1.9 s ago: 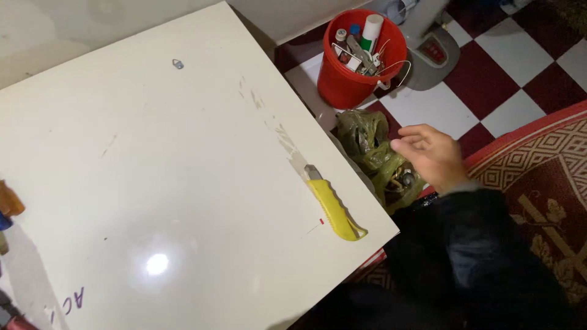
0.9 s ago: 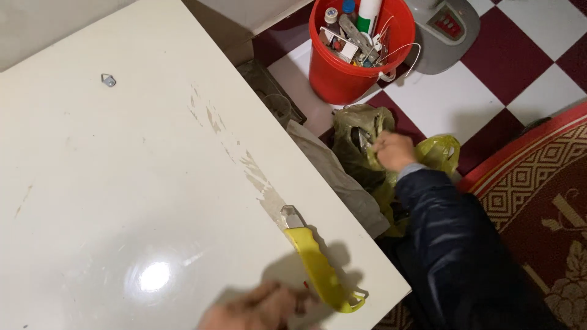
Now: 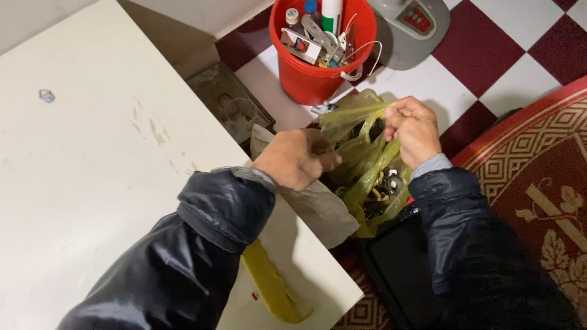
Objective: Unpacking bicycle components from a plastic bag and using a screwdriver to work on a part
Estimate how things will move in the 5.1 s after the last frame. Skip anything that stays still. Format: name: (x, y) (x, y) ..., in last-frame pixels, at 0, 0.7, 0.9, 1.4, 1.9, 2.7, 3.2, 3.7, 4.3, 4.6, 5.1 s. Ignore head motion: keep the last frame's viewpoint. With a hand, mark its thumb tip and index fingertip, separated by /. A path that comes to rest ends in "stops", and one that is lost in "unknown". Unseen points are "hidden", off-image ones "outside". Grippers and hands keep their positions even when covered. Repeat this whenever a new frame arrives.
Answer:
yellow translucent plastic bag of parts: (353, 138) (434, 147) (486, 187) hidden outside outside outside outside outside outside outside
left hand: (336, 161)/(327, 153) (416, 195)/(362, 123) (464, 240)/(362, 134) unknown
right hand: (389, 111)/(387, 110) outside outside unknown

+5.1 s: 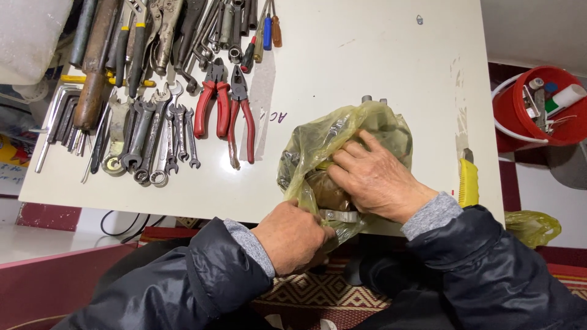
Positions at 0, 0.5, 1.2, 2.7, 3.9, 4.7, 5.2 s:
yellow translucent plastic bag of parts: (339, 160) (336, 163) (355, 164) (352, 158) (353, 167) stops
brown part wrapped in clear plastic: (328, 189) (343, 186) (465, 73) (428, 118) stops
black bicycle freewheel sprocket: (388, 170) (388, 170) (388, 170) (379, 187) (430, 131) (474, 57) (456, 81)
left hand: (315, 246)/(319, 240) (307, 240)/(319, 234) (313, 232)/(344, 213) (336, 239)/(370, 225) (339, 246)/(369, 228) (349, 235)/(360, 222) (351, 239)/(359, 226)
right hand: (348, 177)/(340, 172) (347, 182)/(365, 181) (480, 86)/(463, 71) (390, 177)/(378, 166) (448, 126)/(450, 103) (487, 63)/(499, 57) (459, 96)/(469, 80)

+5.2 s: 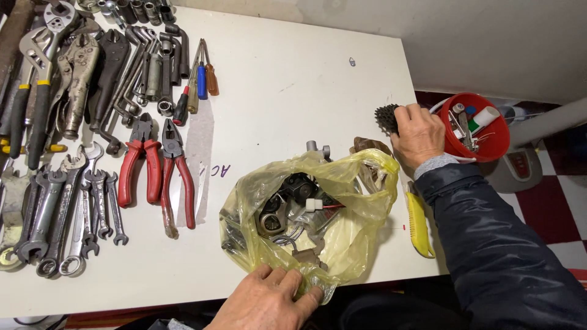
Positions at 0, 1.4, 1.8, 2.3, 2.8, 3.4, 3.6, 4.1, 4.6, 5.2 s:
yellow translucent plastic bag of parts: (305, 218) (304, 222) (306, 222) (301, 223) (289, 226) (287, 225) (286, 225) (294, 226) (294, 221) (290, 220)
brown part wrapped in clear plastic: (371, 158) (369, 156) (384, 153) (381, 165) stops
black disc brake caliper: (299, 187) (299, 187) (299, 187) (299, 187) (299, 187) (289, 198) (305, 193) (466, 123) (373, 116) (347, 122)
left hand: (309, 305)/(316, 287) (307, 316)/(320, 288) (305, 326)/(321, 294) (311, 319)/(322, 298) (306, 329)/(306, 323) (306, 325)/(307, 321) (300, 322)/(304, 317) (304, 324)/(312, 303) (307, 306)/(313, 290) (309, 307)/(311, 293)
right hand: (396, 131)/(401, 118) (356, 179)/(374, 138) (375, 166)/(388, 135) (390, 233)/(373, 214) (313, 241)/(316, 220) (289, 206)/(286, 178) (294, 202)/(292, 167) (464, 145)/(456, 86) (364, 118)/(376, 99) (380, 94)/(388, 90)

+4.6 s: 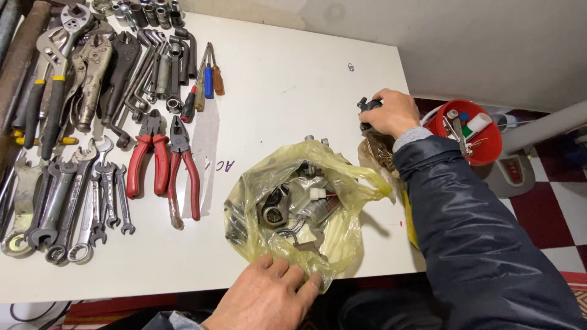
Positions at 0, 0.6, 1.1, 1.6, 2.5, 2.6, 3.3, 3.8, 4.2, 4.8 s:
yellow translucent plastic bag of parts: (295, 211) (292, 210) (292, 218) (285, 218) (290, 218) stops
black disc brake caliper: (371, 116) (346, 121) (346, 121) (346, 121) (346, 121) (346, 121) (346, 121) (346, 121) (344, 117) (330, 94)
silver and black gear shifter with coiled cable: (273, 209) (273, 209) (273, 209) (271, 214) (287, 198) (300, 193) (396, 94) (364, 102) hidden hidden
left hand: (308, 292)/(313, 276) (310, 292)/(312, 279) (306, 307)/(311, 293) (307, 309)/(312, 300) (306, 310)/(311, 300) (306, 311)/(310, 303) (308, 302)/(312, 289) (312, 284)/(319, 279) (311, 288)/(320, 281) (311, 283)/(309, 286)
right hand: (362, 117)/(373, 100) (378, 94)/(385, 91) (403, 156)/(388, 142) (285, 229)/(267, 194) (284, 216)/(280, 191) (292, 218)/(288, 181) (385, 113)/(393, 84) (358, 113)/(366, 92) (340, 132)/(335, 99) (319, 103)/(333, 88)

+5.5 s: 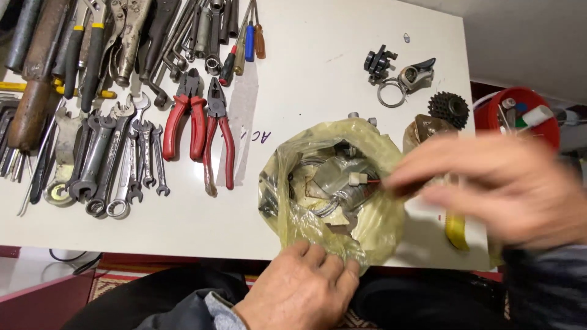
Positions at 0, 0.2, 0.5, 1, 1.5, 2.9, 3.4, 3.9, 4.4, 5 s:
yellow translucent plastic bag of parts: (330, 192) (328, 194) (326, 195) (329, 198) (317, 199) (320, 201) (321, 200) (325, 205) (318, 201) (325, 194)
silver and black gear shifter with coiled cable: hidden hidden hidden (304, 162) (315, 157) (368, 172) (477, 73) (416, 108) (427, 95) (427, 95)
black disc brake caliper: hidden hidden hidden hidden (263, 224) (263, 224) (263, 224) (263, 224) (263, 224) (273, 208)
left hand: (344, 276)/(348, 261) (336, 283)/(332, 285) (324, 277)/(315, 278) (281, 248)/(277, 257) (284, 243)/(282, 249) (275, 256)/(282, 258) (298, 261)/(303, 260) (300, 266)/(303, 266) (308, 286)/(303, 288) (310, 281)/(308, 280)
right hand: (421, 184)/(387, 173) (366, 175)/(345, 157) (324, 173)/(327, 158) (285, 173)/(292, 158) (323, 159)/(329, 153) (415, 166)/(388, 161) (499, 53)/(507, 58) (426, 92)/(431, 101) (391, 198)/(370, 178) (282, 220)/(260, 193)

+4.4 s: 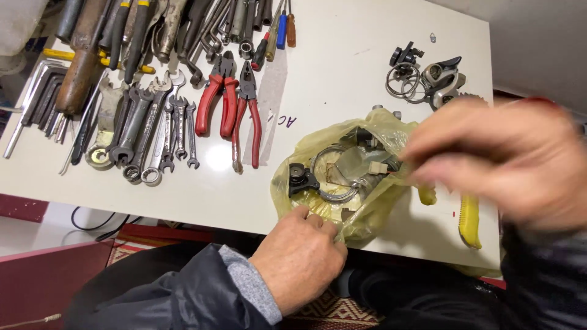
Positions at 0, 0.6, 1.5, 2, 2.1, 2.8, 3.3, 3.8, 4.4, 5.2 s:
yellow translucent plastic bag of parts: (341, 179) (349, 173) (351, 178) (351, 175) (350, 173) (354, 176) (368, 178) (368, 172) (368, 169) (381, 175)
black disc brake caliper: (301, 179) (298, 182) (543, 74) (433, 100) (425, 98) (432, 100) stops
black and silver cylindrical part with wires: (363, 138) hidden hidden hidden hidden hidden hidden (370, 136) (374, 132) (405, 151)
left hand: (327, 258)/(322, 259) (329, 253)/(326, 253) (340, 186)/(335, 169) (332, 200)/(325, 195) (331, 201)/(326, 192) (331, 190)/(331, 189) (331, 191)/(329, 193) (346, 163)/(348, 156) (348, 159)/(355, 137) (390, 174)/(394, 129)
right hand: (424, 166)/(404, 148) (304, 196)/(286, 168) (544, 80)/(531, 64) (419, 113)/(439, 90) (409, 114)/(431, 89) (434, 115)/(448, 91) (395, 176)/(401, 152) (385, 149)/(388, 146) (382, 150)/(395, 141) (406, 169)/(423, 130)

